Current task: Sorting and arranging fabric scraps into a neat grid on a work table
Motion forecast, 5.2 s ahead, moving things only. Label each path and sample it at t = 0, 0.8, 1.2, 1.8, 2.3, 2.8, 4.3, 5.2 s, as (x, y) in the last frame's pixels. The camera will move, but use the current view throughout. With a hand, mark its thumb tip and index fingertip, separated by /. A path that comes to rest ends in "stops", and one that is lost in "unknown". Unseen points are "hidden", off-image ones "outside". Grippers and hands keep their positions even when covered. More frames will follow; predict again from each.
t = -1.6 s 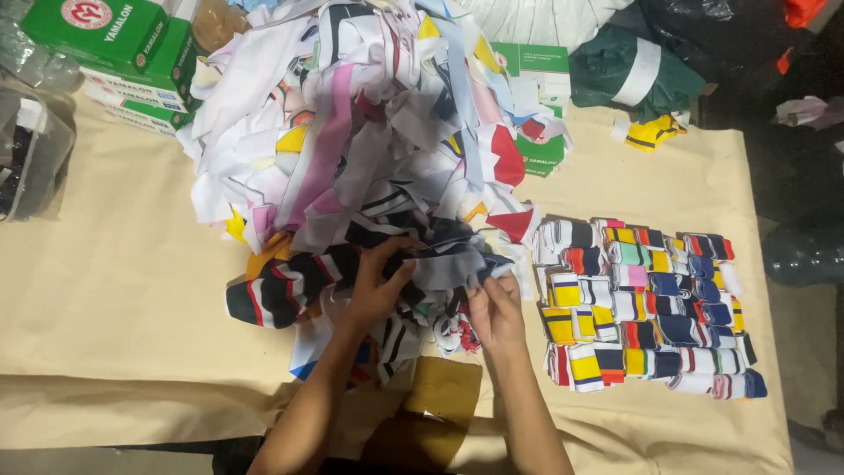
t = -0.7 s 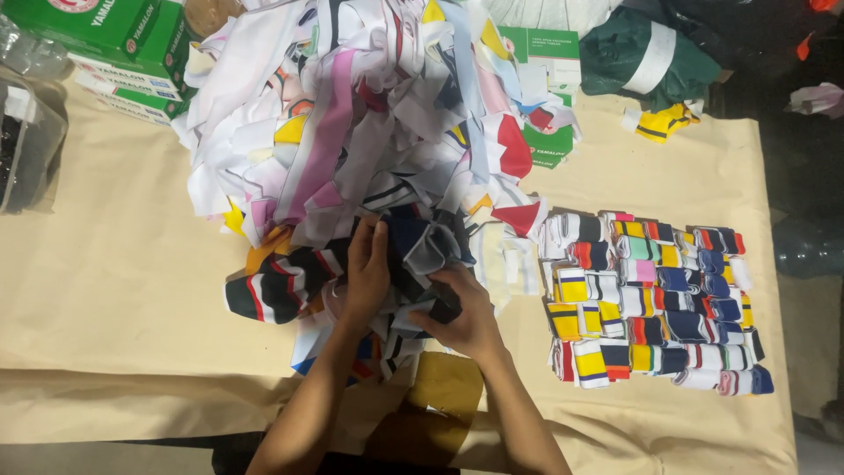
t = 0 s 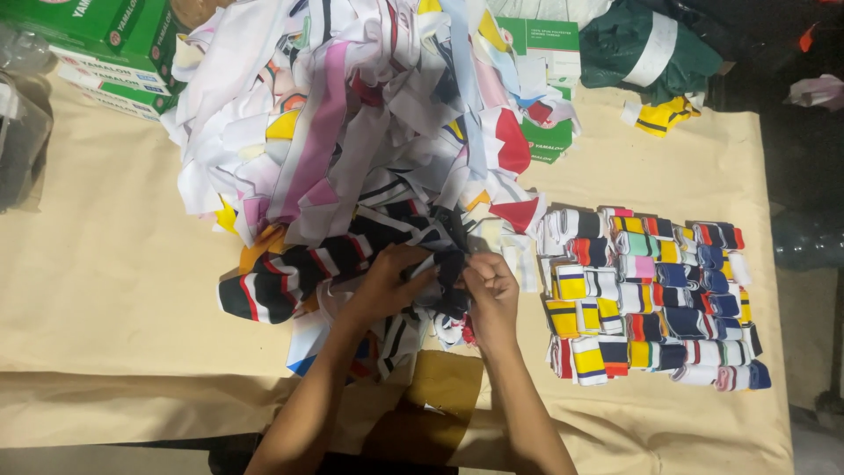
black fabric strip with white edge: hidden hidden hidden hidden hidden hidden (426, 281) (489, 236)
navy and grey fabric scrap: (443, 261) (430, 266) (418, 228) (417, 219) (439, 232) (438, 238) (423, 231) hidden
left hand: (437, 273)/(442, 265) (373, 210)/(398, 228) (391, 239)/(372, 190) (372, 235)/(392, 226) (410, 245)/(403, 209) (427, 258)/(437, 235) (417, 268)/(413, 294) (463, 252)/(476, 231)
right hand: (466, 268)/(475, 261) (492, 274)/(494, 257) (447, 275)/(456, 254) (463, 269)/(467, 253) (461, 267)/(475, 236) (460, 258)/(461, 261) (414, 316)/(414, 323) (547, 240)/(536, 224)

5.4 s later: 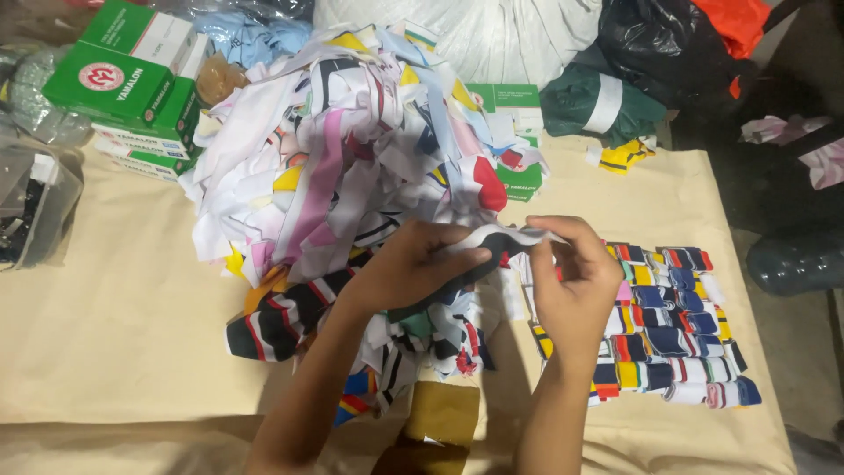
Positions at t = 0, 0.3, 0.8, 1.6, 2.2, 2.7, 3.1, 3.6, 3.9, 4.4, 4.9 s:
black fabric strip with white edge: (485, 247) (474, 283) (488, 249) (484, 258) (500, 272) (499, 275) (515, 280) (526, 253) stops
left hand: (482, 253)/(478, 275) (444, 300)/(455, 316) (479, 272)/(485, 271) (490, 277)/(482, 226) (503, 289)/(521, 252) (501, 292)/(518, 255) (496, 304)/(492, 265) (491, 302)/(499, 265) (488, 306)/(495, 254) (481, 294)/(455, 301) (479, 299)/(456, 297)
right hand: (537, 236)/(532, 223) (523, 241)/(520, 226) (502, 275)/(476, 265) (502, 278)/(492, 277) (510, 284)/(486, 275) (507, 289)/(491, 287) (525, 296)/(527, 278) (522, 269)/(549, 218) (514, 271)/(546, 219) (511, 272)/(543, 217) (520, 271)/(566, 211)

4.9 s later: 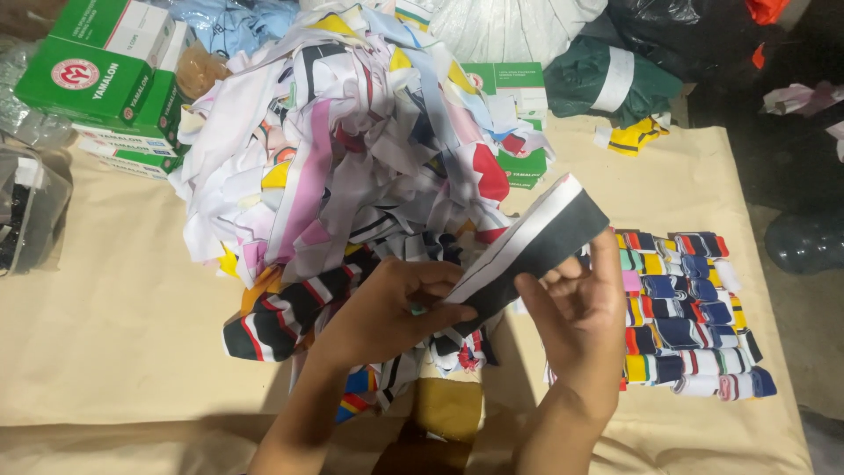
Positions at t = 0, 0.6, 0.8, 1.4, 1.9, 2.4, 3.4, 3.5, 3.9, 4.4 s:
black fabric strip with white edge: (527, 255) (514, 272) (511, 281) (476, 268) (455, 244) (453, 247) (478, 263) (479, 262) (476, 263) (462, 251)
left hand: (475, 311)/(450, 309) (455, 302)/(475, 283) (455, 326)/(479, 311) (448, 305)/(462, 302) (438, 243)/(465, 254) (439, 243)/(464, 252) (447, 274)/(465, 276) (452, 272)/(471, 279) (450, 271)/(463, 276) (458, 235)/(490, 246)
right hand: (519, 279)/(568, 212) (582, 255)/(591, 259) (576, 246)/(608, 255) (517, 243)/(538, 248) (462, 266)/(457, 270) (486, 249)/(496, 235) (508, 242)/(516, 226) (508, 242)/(517, 223) (504, 243)/(513, 231) (464, 270)/(462, 274)

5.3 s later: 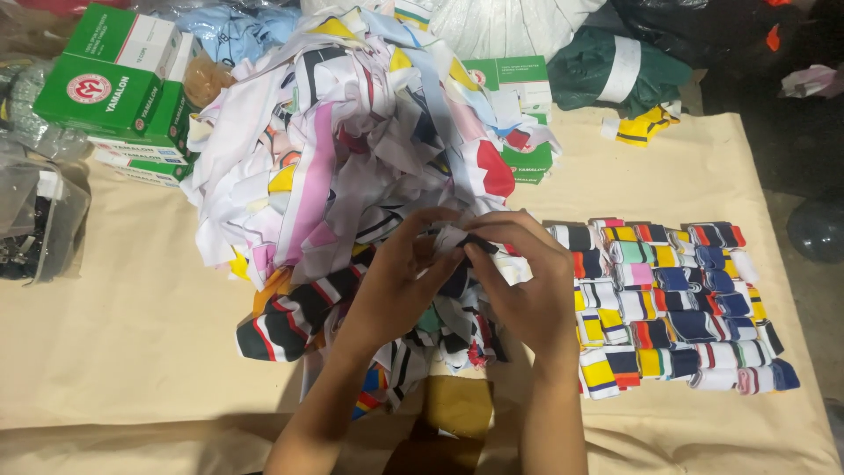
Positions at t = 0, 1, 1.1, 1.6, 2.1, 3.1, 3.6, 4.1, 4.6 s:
black fabric strip with white edge: (462, 243) (465, 229) (487, 233) (592, 274) (590, 325) (582, 326) (565, 316) (456, 278) (460, 273)
yellow and white strip with navy stripe: hidden hidden hidden (571, 295) (571, 295) (571, 295) (562, 291) (453, 267) (449, 264)
left hand: (450, 258)/(454, 215) (458, 230)/(463, 229) (475, 235)/(478, 240) (475, 254)/(474, 255) (478, 257)/(478, 259) (473, 259)/(475, 259) (554, 331)/(551, 310) (456, 263)/(461, 245) (445, 266)/(442, 263)
right hand: (470, 245)/(464, 230) (484, 243)/(493, 238) (509, 243)/(514, 237) (610, 278)/(607, 274) (605, 324)/(607, 316) (605, 317)/(611, 311) (571, 320)/(577, 317) (463, 278)/(469, 265) (470, 263)/(474, 250)

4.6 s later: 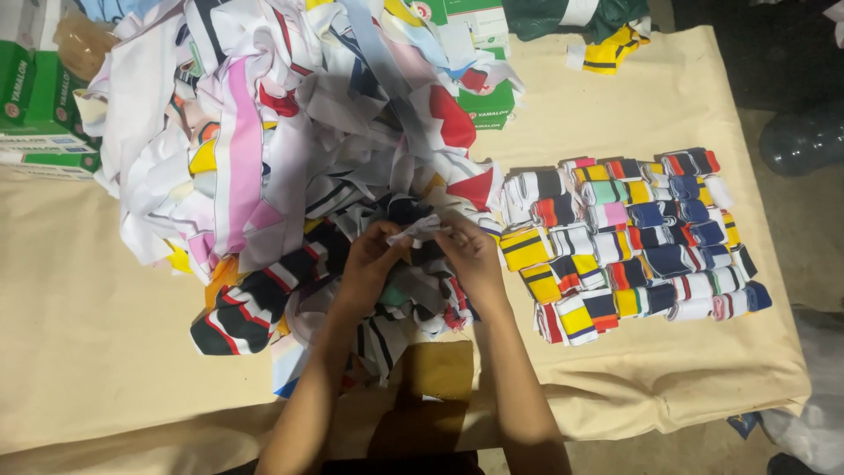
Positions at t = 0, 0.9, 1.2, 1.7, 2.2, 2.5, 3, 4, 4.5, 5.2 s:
black fabric strip with white edge: (427, 241) (458, 240) (455, 238) stops
yellow and white strip with navy stripe: (413, 234) (399, 232) (409, 237) (585, 263) (550, 273) (541, 273) (548, 272) hidden hidden hidden
folded yellow strip with black stripe: (522, 248) (522, 248) (522, 248) (522, 248) (522, 248) (522, 248) (522, 248) (527, 234) (536, 236) (546, 239)
left hand: (407, 237)/(405, 234) (364, 225)/(372, 231) (405, 238)/(391, 231) (534, 286)/(540, 285) (575, 271)/(546, 264) (543, 277)/(534, 277) (551, 282)/(540, 277) (527, 248)/(517, 226) (538, 249)/(517, 224) (546, 251)/(533, 221)
right hand: (434, 231)/(437, 216) (440, 232)/(445, 215) (423, 244)/(431, 238) (595, 268)/(600, 265) (538, 296)/(548, 287) (564, 286)/(569, 275) (559, 279)/(572, 279) (539, 246)/(552, 238) (554, 245)/(561, 244) (561, 246)/(570, 246)

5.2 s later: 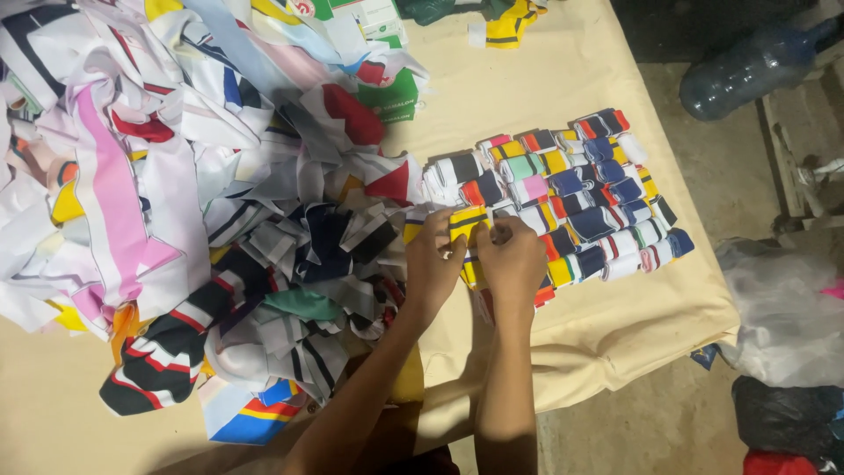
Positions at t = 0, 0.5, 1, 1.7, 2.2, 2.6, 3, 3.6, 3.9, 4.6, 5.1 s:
yellow and white strip with navy stripe: (413, 227) (413, 227) (419, 230) (405, 228) (362, 252) (363, 257) (340, 278) (348, 262) stops
folded yellow strip with black stripe: (468, 223) (461, 215) (452, 231) stops
left hand: (468, 236)/(452, 207) (459, 248)/(457, 217) (432, 237)/(414, 211) (402, 229)/(410, 218) (358, 242)/(370, 240) (340, 258)/(345, 231) (337, 268)/(338, 230) (337, 277)/(341, 234) (336, 269)/(343, 259) (342, 270)/(323, 238) (345, 267)/(332, 258)
right hand: (483, 228)/(493, 226) (474, 224)/(474, 219) (469, 220)/(473, 216) (424, 225)/(427, 215) (369, 260)/(380, 243) (374, 252)/(376, 231) (365, 269)/(350, 271) (361, 270)/(358, 263) (362, 257)/(365, 256) (358, 262)/(366, 263) (346, 269)/(345, 268)

